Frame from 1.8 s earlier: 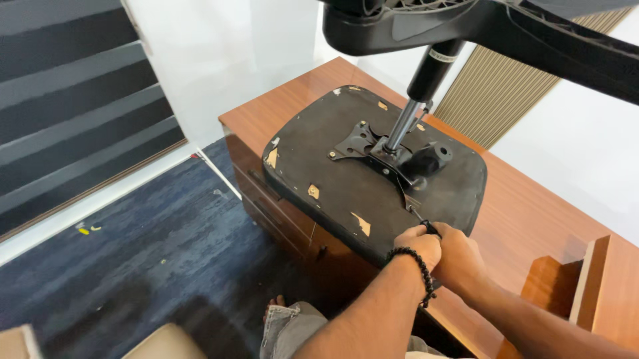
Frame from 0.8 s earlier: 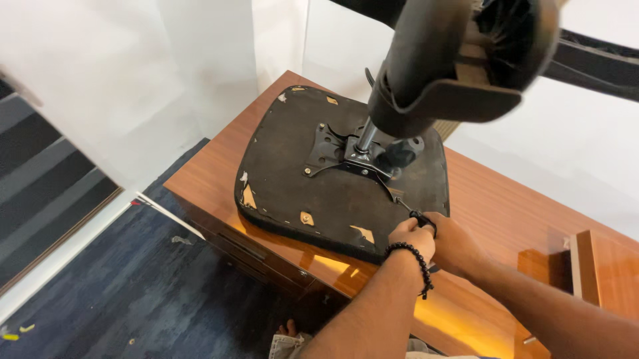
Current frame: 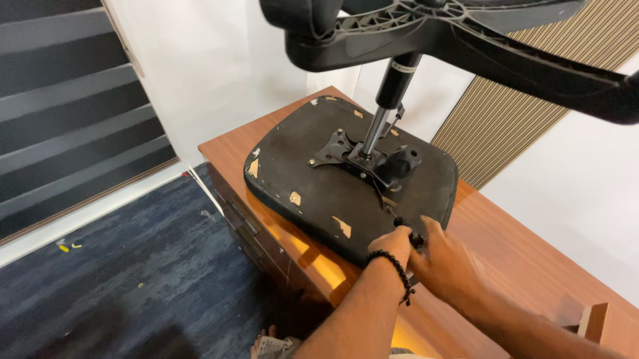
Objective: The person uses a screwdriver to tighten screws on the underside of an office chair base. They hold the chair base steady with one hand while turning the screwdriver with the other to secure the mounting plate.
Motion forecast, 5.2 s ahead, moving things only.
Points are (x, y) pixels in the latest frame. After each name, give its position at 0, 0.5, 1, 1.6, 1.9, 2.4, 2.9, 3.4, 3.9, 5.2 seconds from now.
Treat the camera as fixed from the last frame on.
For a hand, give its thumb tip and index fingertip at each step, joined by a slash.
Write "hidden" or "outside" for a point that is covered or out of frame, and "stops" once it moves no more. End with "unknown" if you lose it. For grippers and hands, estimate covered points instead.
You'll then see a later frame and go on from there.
black-handled screwdriver: (404, 228) (410, 237) (411, 239) (413, 246) (417, 242) (411, 228) (419, 211) (415, 218) (414, 220) (415, 231)
left hand: (409, 227)/(412, 235) (415, 237)/(413, 249) (411, 238)/(413, 249) (414, 242)/(414, 256) (409, 242)/(423, 253) (403, 226)/(416, 237) (410, 201)/(412, 201) (394, 215)/(409, 226) (406, 201)/(420, 228) (417, 237)/(429, 242)
right hand: (407, 245)/(426, 221) (422, 250)/(437, 240) (433, 244)/(430, 270) (420, 264)/(438, 249) (422, 258)/(435, 246) (414, 240)/(422, 228) (419, 218)/(424, 202) (418, 224)/(431, 212) (417, 228)/(421, 211) (424, 235)/(433, 261)

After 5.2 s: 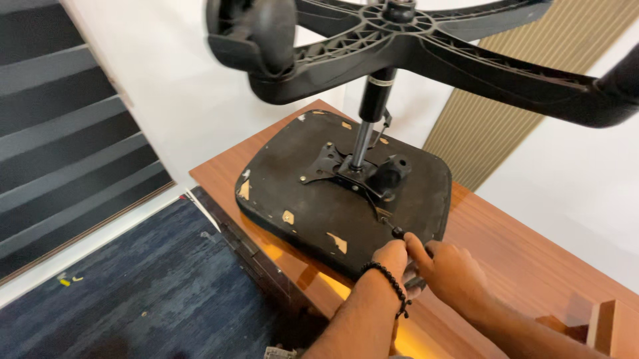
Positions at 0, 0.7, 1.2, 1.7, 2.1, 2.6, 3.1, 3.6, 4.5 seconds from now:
black-handled screwdriver: (402, 237) (383, 236) (338, 241) (325, 235) (325, 237) (322, 236) (319, 219) (315, 212) (328, 212)
black five-legged wheeled chair base: (395, 24) (397, 19) (385, 36) (386, 50) stops
left hand: (405, 243)/(418, 247) (340, 93)/(285, 53) (408, 194)/(420, 127) (314, 250)/(311, 242) (335, 258)/(313, 235) (327, 250)/(313, 238) (321, 228)/(310, 218) (320, 228)/(323, 214) (328, 229)/(330, 210)
right hand: (410, 242)/(423, 267) (393, 236)/(390, 254) (354, 279)/(361, 265) (330, 249)/(351, 234) (319, 246)/(342, 233) (319, 247)/(340, 232) (317, 220)/(332, 209) (289, 200)/(314, 185) (312, 211)/(332, 207)

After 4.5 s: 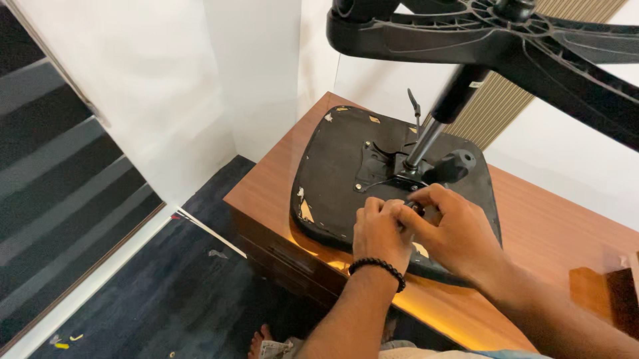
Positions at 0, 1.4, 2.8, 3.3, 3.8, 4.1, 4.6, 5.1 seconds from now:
black-handled screwdriver: (409, 210) (397, 218) (398, 193) (393, 194) (389, 199) (390, 200) (390, 199) (394, 196)
left hand: (407, 228)/(404, 207) (399, 227)/(397, 210) (405, 204)/(393, 186) (413, 207)/(396, 198) (408, 212)/(394, 200) (406, 213)/(392, 199) (405, 214)/(394, 202) (399, 214)/(393, 201)
right hand: (401, 212)/(416, 204) (413, 210)/(420, 203) (406, 184)/(424, 197) (397, 185)/(412, 183) (400, 190)/(414, 186) (404, 194)/(428, 192) (401, 189)/(425, 197) (392, 185)/(389, 166)

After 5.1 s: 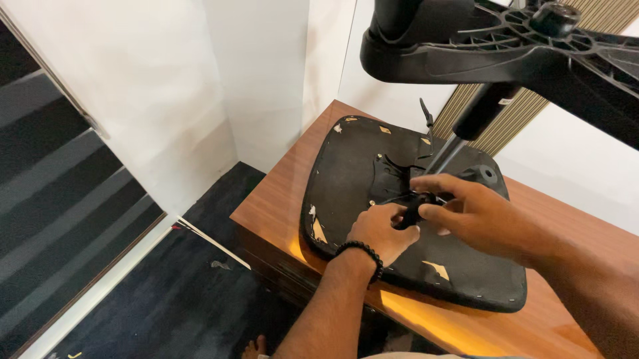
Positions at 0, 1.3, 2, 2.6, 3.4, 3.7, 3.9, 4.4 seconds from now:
black-handled screwdriver: (411, 213) (404, 219) (400, 219) (404, 218) (404, 221) stops
left hand: (416, 233)/(409, 217) (413, 233)/(403, 217) (410, 233)/(399, 225) (408, 233)/(399, 224) (412, 232)/(399, 209) (410, 236)/(403, 226) (407, 237)/(400, 217) (388, 237)/(405, 218)
right hand: (411, 205)/(406, 182) (407, 203)/(410, 182) (407, 208)/(430, 205) (408, 203)/(437, 208) (407, 205)/(413, 205) (408, 203)/(426, 208) (413, 215)/(407, 197) (413, 219)/(425, 210)

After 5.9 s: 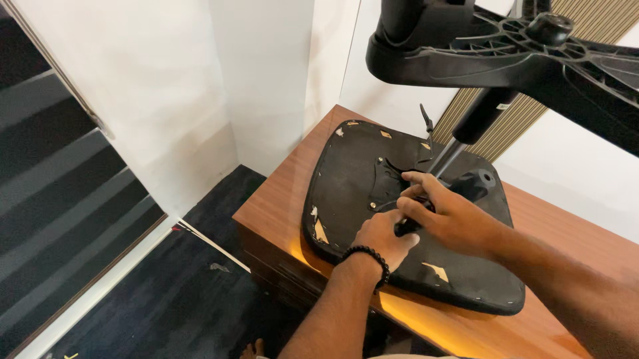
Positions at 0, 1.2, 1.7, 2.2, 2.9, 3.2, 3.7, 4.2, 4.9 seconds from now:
left hand: (414, 239)/(406, 217) (415, 238)/(405, 230) (418, 239)/(403, 231) (417, 242)/(404, 230) (423, 244)/(412, 225) (413, 240)/(407, 225) (414, 243)/(406, 231) (412, 243)/(406, 232) (414, 244)/(410, 235)
right hand: (403, 204)/(408, 179) (415, 212)/(436, 219) (417, 217)/(421, 208) (421, 222)/(412, 206) (414, 197)/(423, 215) (423, 207)/(450, 225) (407, 204)/(418, 211) (410, 226)/(397, 209) (405, 220)/(408, 192)

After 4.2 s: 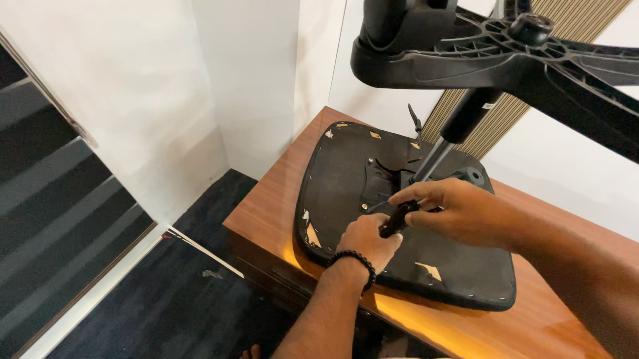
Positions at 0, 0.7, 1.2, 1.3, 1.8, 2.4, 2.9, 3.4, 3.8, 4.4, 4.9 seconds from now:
right hand: (394, 219)/(382, 203) (390, 214)/(392, 187) (395, 208)/(390, 184) (392, 215)/(383, 198) (400, 209)/(420, 212) (403, 222)/(433, 229) (388, 216)/(416, 221) (395, 212)/(424, 217) (403, 218)/(432, 227) (401, 213)/(429, 220) (396, 219)/(427, 222)

